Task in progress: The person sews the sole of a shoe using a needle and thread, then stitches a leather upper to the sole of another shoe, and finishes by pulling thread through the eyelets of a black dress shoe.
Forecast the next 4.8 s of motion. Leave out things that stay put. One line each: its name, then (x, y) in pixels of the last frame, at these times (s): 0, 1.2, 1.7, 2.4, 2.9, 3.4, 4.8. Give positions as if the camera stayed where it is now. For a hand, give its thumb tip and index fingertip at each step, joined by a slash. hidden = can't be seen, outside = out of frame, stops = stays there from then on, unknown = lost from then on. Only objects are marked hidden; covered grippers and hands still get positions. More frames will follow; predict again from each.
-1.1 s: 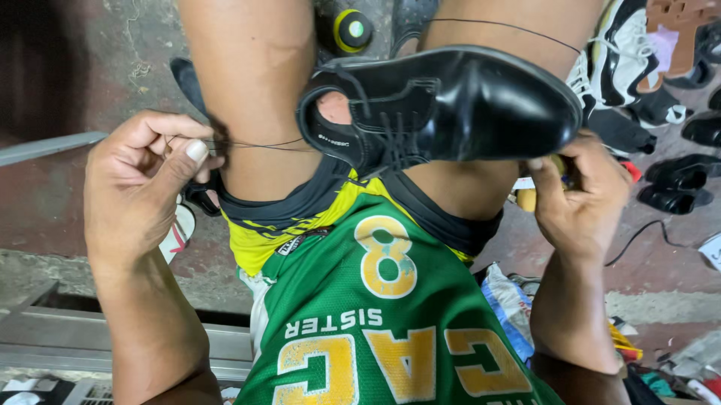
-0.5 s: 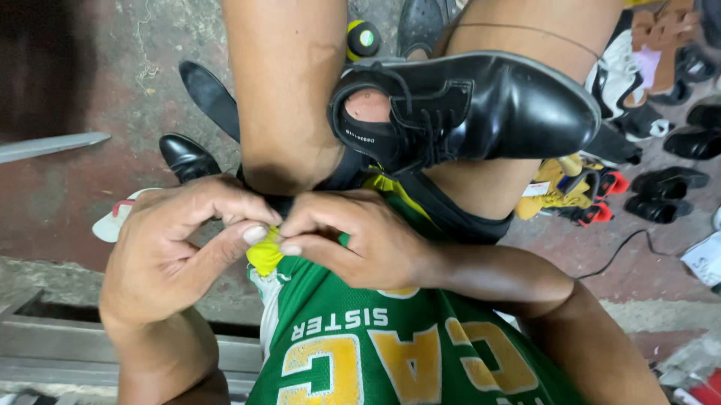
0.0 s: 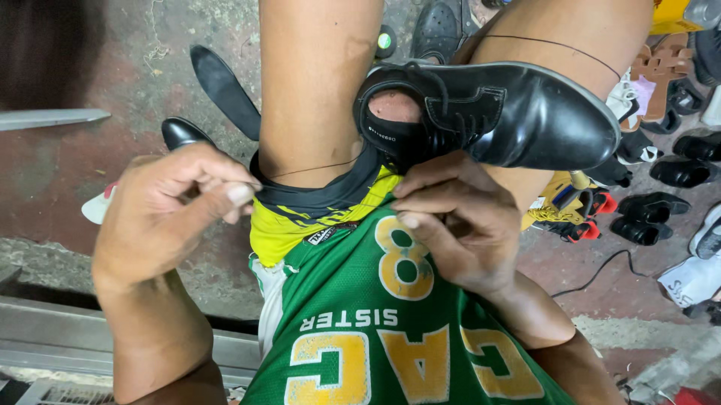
black leather dress shoe: (487, 116) (487, 116) (497, 121) (436, 112) (469, 124) (492, 100) (502, 84)
black sewing thread: (310, 170) (406, 176) (450, 225) (413, 242) (437, 232) (442, 199) hidden
wooden-handled stitching awl: (579, 179) (579, 179) (581, 185) (591, 185) (598, 185) (628, 133) (617, 130)
left hand: (241, 191)/(245, 189) (381, 152)/(385, 158) (449, 155)/(484, 130) (406, 150)/(423, 135) (427, 174)/(449, 153) (474, 161)/(498, 133) (455, 150)/(466, 117)
right hand: (403, 211)/(403, 207) (428, 192)/(436, 176) (587, 183)/(582, 162) (562, 173)/(557, 168) (520, 221)/(566, 186) (471, 183)/(504, 174) (513, 162)/(517, 160)

